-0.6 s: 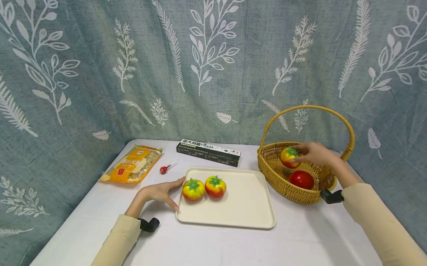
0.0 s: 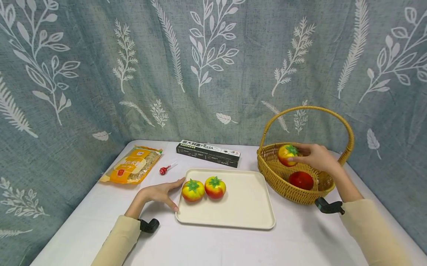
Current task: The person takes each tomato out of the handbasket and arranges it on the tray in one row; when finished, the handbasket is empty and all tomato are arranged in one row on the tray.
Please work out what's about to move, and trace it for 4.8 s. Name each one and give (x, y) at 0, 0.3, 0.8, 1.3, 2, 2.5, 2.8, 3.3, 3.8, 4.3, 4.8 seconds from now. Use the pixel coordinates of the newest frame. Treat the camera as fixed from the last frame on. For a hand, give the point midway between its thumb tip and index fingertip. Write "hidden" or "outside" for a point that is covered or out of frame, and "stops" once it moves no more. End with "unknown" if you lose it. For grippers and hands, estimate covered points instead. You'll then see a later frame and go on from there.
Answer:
red and yellow tomato: (288, 155) (286, 156) (283, 159) (279, 160) (262, 166) (250, 175) (244, 179) (238, 186) (236, 189) stops
right hand: (292, 150) (292, 151) (289, 155) (285, 156) (268, 163) (256, 171) (250, 175) (244, 182) (241, 184) (243, 182) (248, 178)

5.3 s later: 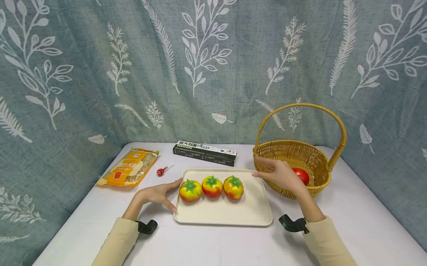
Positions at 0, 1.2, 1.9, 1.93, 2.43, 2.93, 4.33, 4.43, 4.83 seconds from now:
red and yellow tomato: (300, 177) (300, 177) (300, 177) (300, 177) (297, 176) (299, 175) (297, 165) (297, 164) (296, 158)
right hand: (258, 165) (289, 164) (297, 171) (297, 171) (297, 170) (300, 170) (302, 161) (302, 160) (304, 154)

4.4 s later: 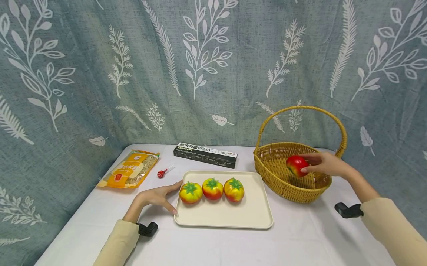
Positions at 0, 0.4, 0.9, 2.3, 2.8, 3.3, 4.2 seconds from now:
red and yellow tomato: (298, 166) (297, 160) (291, 158) (261, 189) (257, 195) stops
right hand: (303, 162) (304, 156) (301, 156) (270, 186) (265, 191) (264, 190) (259, 188)

